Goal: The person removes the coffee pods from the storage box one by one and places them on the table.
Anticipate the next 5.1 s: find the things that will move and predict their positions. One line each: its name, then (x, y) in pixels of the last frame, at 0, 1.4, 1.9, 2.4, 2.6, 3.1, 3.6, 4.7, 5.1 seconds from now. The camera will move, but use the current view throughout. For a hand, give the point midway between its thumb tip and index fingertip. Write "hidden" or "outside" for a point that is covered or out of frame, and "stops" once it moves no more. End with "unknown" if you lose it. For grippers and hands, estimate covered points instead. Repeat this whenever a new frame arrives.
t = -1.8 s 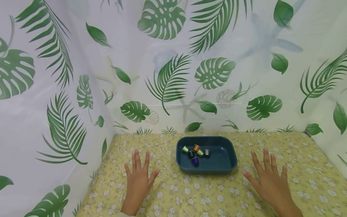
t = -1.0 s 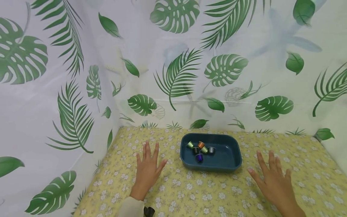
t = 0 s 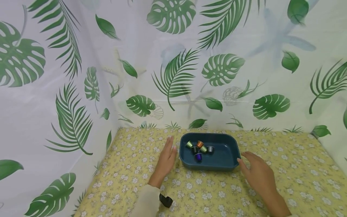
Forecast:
left hand: (180, 138) (188, 138) stops
right hand: (238, 153) (223, 149) (219, 147) (215, 146) (211, 148) (205, 149) (203, 150) (201, 153) (201, 153)

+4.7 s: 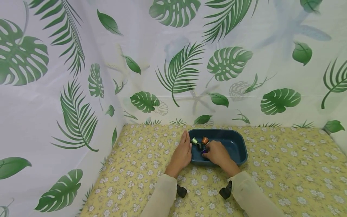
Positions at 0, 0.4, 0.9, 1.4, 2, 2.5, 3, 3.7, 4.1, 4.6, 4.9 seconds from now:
purple coffee pod: (204, 151) (205, 151) (206, 148) (207, 148) (211, 149) (217, 152) (224, 154) (236, 160) (243, 164) (252, 169) (255, 172)
right hand: (206, 150) (206, 150) (207, 146) (208, 145) (213, 145) (219, 148) (225, 151) (236, 155) (243, 158) (251, 162) (253, 166)

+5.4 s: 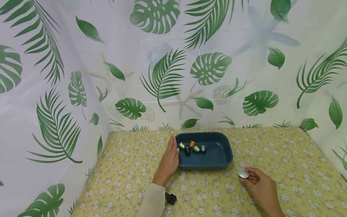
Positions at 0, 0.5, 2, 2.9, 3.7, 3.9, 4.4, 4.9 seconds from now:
right hand: (241, 168) (242, 170) (243, 171) (244, 159) (228, 153) (225, 152) (219, 150) (214, 149)

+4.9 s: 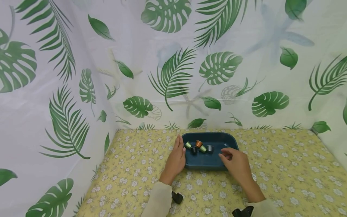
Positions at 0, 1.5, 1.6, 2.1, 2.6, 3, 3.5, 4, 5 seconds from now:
right hand: (221, 149) (214, 144) (214, 144) (213, 145) (212, 145) (213, 145) (213, 145) (212, 143) (212, 141)

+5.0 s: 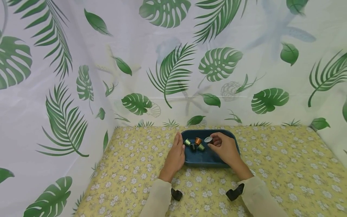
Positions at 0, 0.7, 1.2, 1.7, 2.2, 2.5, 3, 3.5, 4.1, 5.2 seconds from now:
dark silver coffee pod: (209, 140) (214, 143) (221, 144) (227, 147) (237, 149) (242, 153) (251, 160) (258, 166) (263, 170) (263, 174)
right hand: (211, 138) (216, 141) (223, 142) (229, 144) (237, 146) (242, 150) (250, 154) (257, 159) (260, 163) (260, 168)

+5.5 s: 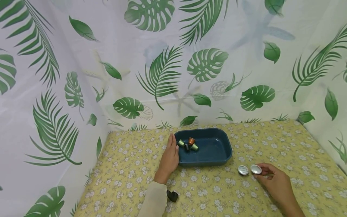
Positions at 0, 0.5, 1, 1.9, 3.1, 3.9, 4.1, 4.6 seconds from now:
right hand: (253, 165) (254, 165) (253, 165) (260, 161) (228, 146) (213, 145) (211, 145) (205, 144)

